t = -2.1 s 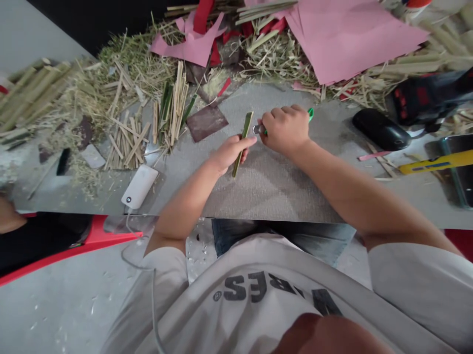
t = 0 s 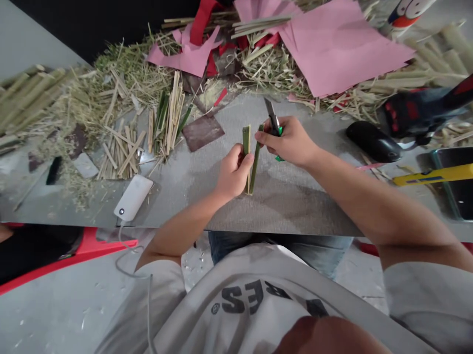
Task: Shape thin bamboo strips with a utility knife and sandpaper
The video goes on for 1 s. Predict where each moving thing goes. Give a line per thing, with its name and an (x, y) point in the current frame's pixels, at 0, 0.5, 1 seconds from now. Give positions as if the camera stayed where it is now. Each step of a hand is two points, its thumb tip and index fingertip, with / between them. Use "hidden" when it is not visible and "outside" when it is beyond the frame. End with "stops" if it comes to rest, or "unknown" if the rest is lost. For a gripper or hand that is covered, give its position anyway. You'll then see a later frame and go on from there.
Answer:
green utility knife: (274, 126) (286, 99) (215, 101)
wide green bamboo strip: (247, 159) (225, 148) (220, 148)
thin green bamboo strip: (256, 159) (254, 132) (180, 106)
left hand: (256, 150)/(243, 163) (232, 137)/(226, 149) (223, 136)/(216, 151)
right hand: (246, 132)/(268, 140) (261, 86)/(276, 103) (185, 86)/(203, 108)

